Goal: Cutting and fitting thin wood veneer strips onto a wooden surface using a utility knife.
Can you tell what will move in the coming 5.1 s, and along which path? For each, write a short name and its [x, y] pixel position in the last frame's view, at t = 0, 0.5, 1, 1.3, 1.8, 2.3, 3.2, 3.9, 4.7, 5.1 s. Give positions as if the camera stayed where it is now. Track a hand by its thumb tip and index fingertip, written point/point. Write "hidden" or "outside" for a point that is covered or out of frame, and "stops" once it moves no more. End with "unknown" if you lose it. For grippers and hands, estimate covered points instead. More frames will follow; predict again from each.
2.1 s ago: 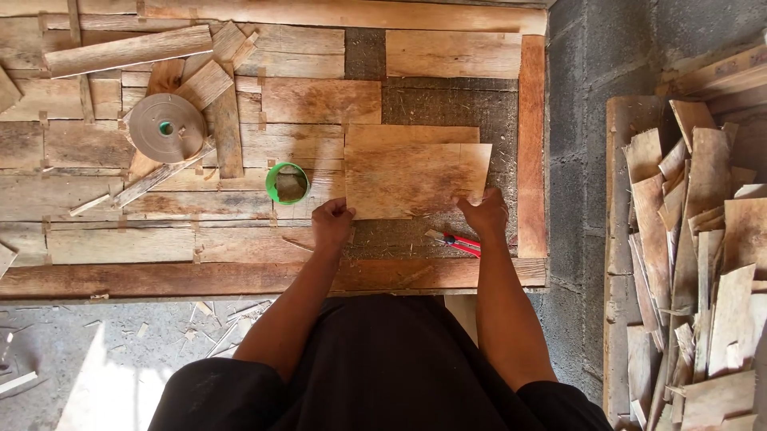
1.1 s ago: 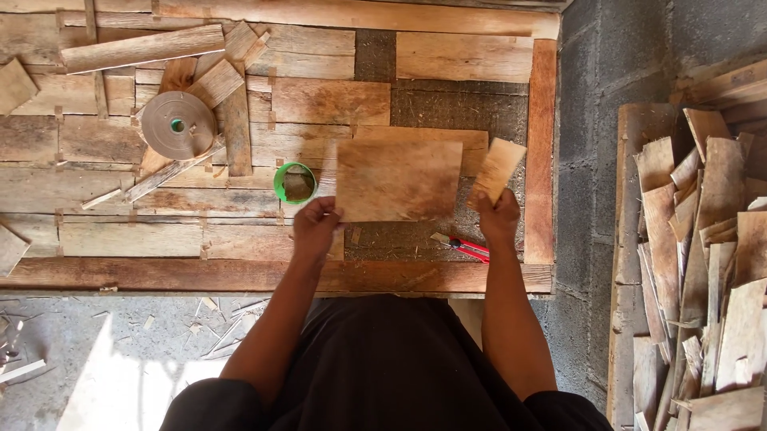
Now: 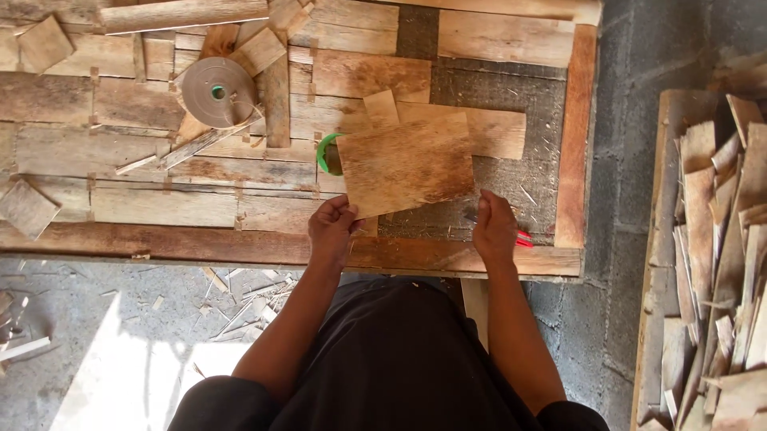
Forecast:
wide wood veneer sheet: [406, 165] [426, 171] [455, 189] [492, 207] [504, 195] [504, 194] [504, 194] [507, 191] stops
red utility knife: [509, 236] [491, 231] [566, 235] [583, 222] [593, 201] [589, 199] [591, 198] [593, 200] [524, 207] [517, 206]
left hand: [354, 207]/[352, 199] [375, 206]/[371, 199] [404, 216]/[401, 210] [440, 223]/[437, 216] [454, 216]/[450, 212] [457, 223]/[448, 210] [457, 221]/[451, 216] stops
right hand: [486, 203]/[487, 191] [489, 235]/[491, 222] [543, 240]/[545, 232] [550, 219]/[557, 220] [558, 202]/[562, 202] [556, 201]/[558, 200] [553, 203]/[559, 198] [554, 203]/[559, 196] [508, 215]/[495, 205] [505, 212]/[491, 202]

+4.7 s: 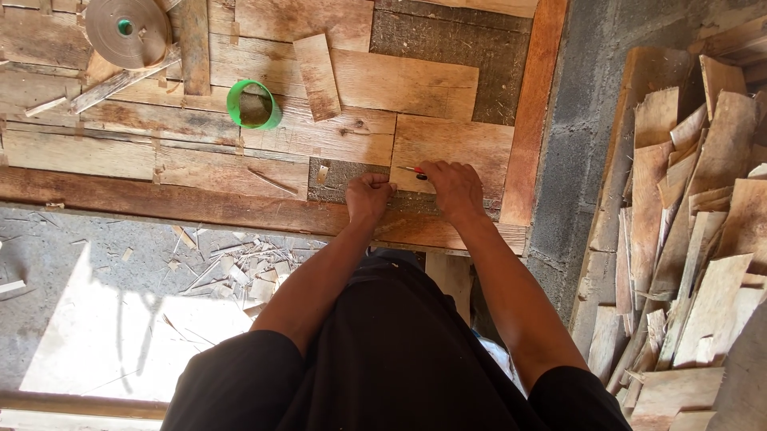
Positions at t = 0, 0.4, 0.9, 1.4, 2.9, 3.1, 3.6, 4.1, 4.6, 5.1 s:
wide wood veneer sheet: [452, 156] [451, 155] [452, 155] [452, 155] [435, 132] [414, 125] stops
red utility knife: [423, 172] [421, 171] [420, 172] [420, 171] [406, 109] [407, 87] [401, 87] [401, 90] [401, 96] [402, 99]
left hand: [394, 184]/[388, 182] [394, 185]/[387, 182] [394, 184]/[389, 182] [394, 185]/[388, 182] [376, 97]/[380, 101] [373, 67]/[378, 67] [377, 74]/[378, 65] [404, 197]/[396, 149] stops
right hand: [440, 181]/[426, 169] [438, 178]/[421, 165] [436, 177]/[420, 165] [433, 178]/[421, 166] [417, 129]/[417, 108] [411, 106]/[412, 81] [407, 106]/[406, 77] [410, 109]/[405, 84] [405, 123]/[406, 84] [405, 126]/[406, 93]

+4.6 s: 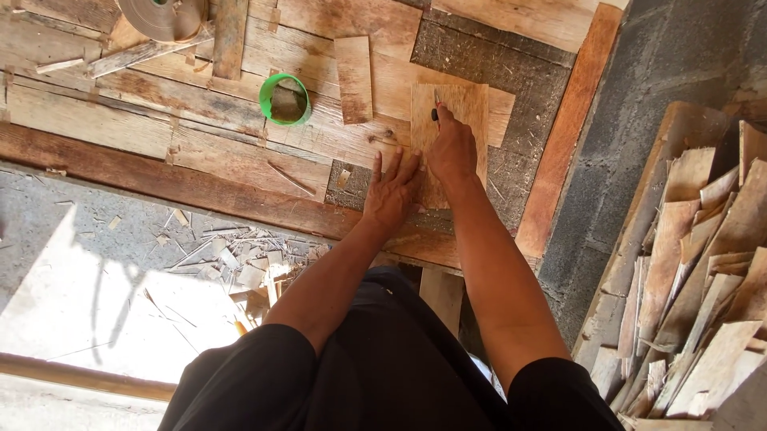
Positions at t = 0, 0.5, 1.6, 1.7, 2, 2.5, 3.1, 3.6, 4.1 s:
red utility knife: [437, 113] [437, 116] [436, 136] [436, 140] [438, 151] [438, 166] [437, 182] [437, 196] [438, 204]
right hand: [437, 140]/[444, 101] [436, 144]/[442, 110] [437, 165]/[443, 133] [438, 167]/[443, 136] [435, 180]/[444, 147] [435, 198]/[445, 161] [441, 215]/[445, 182] [437, 230]/[445, 193] [436, 241]/[446, 201]

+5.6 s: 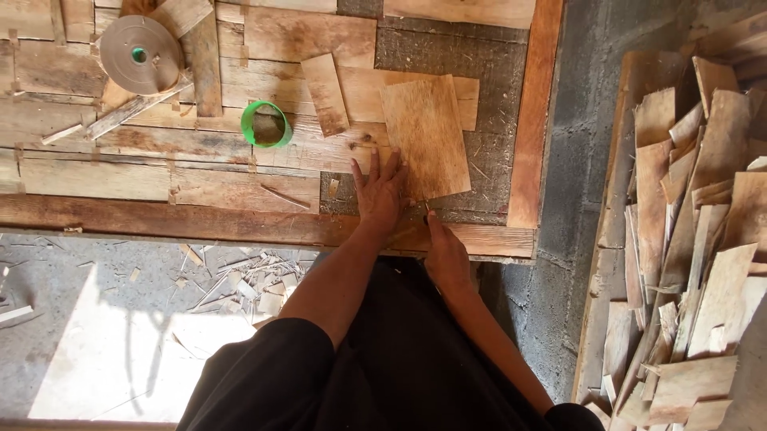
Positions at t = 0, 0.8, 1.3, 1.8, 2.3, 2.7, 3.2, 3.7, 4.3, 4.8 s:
red utility knife: [428, 215] [425, 218] [433, 202] [404, 104] [402, 105] [400, 100] [401, 111] [404, 133] [409, 161] [423, 205]
left hand: [409, 205]/[406, 165] [405, 191]/[396, 164] [401, 182]/[396, 160] [398, 175]/[397, 150] [397, 176]/[396, 148] [394, 175]/[396, 147] [399, 195]/[396, 152] [397, 180]/[397, 156] [398, 190]/[396, 162] [400, 193]/[400, 160]
right hand: [435, 246]/[432, 211] [436, 239]/[429, 214] [445, 221]/[434, 198] [409, 123]/[410, 92] [408, 122]/[409, 92] [411, 115]/[406, 89] [412, 129]/[407, 104] [412, 154]/[409, 126] [415, 178]/[413, 156] [432, 229]/[428, 202]

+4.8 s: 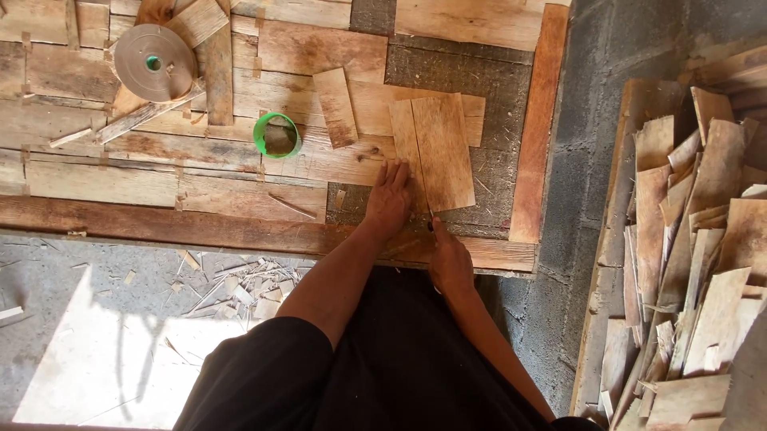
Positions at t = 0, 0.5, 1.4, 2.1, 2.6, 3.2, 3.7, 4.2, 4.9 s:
wide wood veneer sheet: [442, 153] [441, 157] [450, 151] [463, 174] stops
long narrow veneer strip: [407, 153] [407, 158] [375, 123] [334, 108] stops
red utility knife: [431, 221] [473, 206] [498, 194] [525, 152] [526, 147] [517, 177] stops
left hand: [408, 208]/[409, 176] [415, 214]/[410, 183] [384, 176]/[382, 177] [381, 188]/[398, 171] [394, 192]/[402, 177] [397, 188]/[402, 175] [394, 192]/[402, 182] [401, 201]/[411, 174] [403, 195]/[407, 178]
right hand: [439, 245]/[436, 219] [446, 222]/[474, 200] [480, 190]/[492, 190] [513, 162]/[517, 158] [510, 158]/[520, 157] [504, 185]/[512, 178] [504, 189]/[514, 167] stops

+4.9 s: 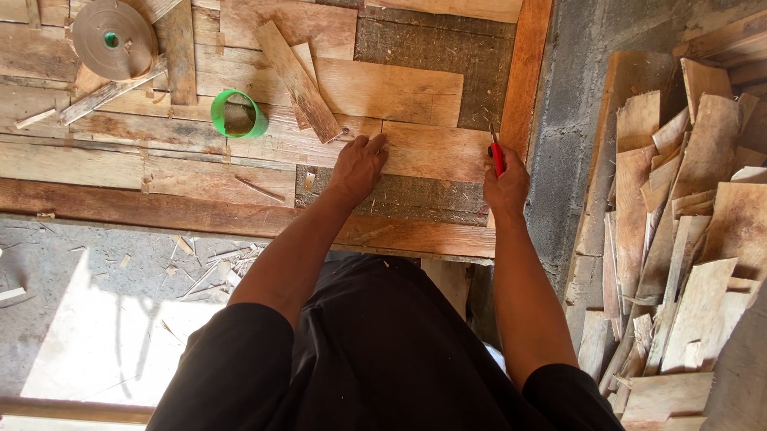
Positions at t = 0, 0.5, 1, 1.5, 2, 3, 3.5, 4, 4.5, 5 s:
long narrow veneer strip: [298, 81] [298, 81] [298, 81] [286, 72] [314, 77] [332, 121] [301, 85] stops
red utility knife: [496, 156] [504, 150] [505, 148] [508, 144] [509, 161] [361, 169] [340, 159] [350, 220] [352, 231] [354, 240]
left hand: [376, 174]/[380, 155] [375, 163]/[386, 148] [364, 138]/[351, 125] [318, 123]/[300, 129] [325, 147]/[325, 143] [332, 193]/[331, 189] [232, 171]/[239, 186] [140, 93]/[144, 97] [161, 91]/[138, 75] [147, 36]/[135, 15]
right hand: [487, 166]/[496, 144] [491, 158]/[497, 157] [489, 155]/[496, 155] [492, 152]/[497, 151] [491, 160]/[495, 160] [345, 179]/[351, 168] [327, 166]/[339, 155] [335, 226]/[348, 212] [339, 237]/[351, 228] [341, 247]/[350, 238]

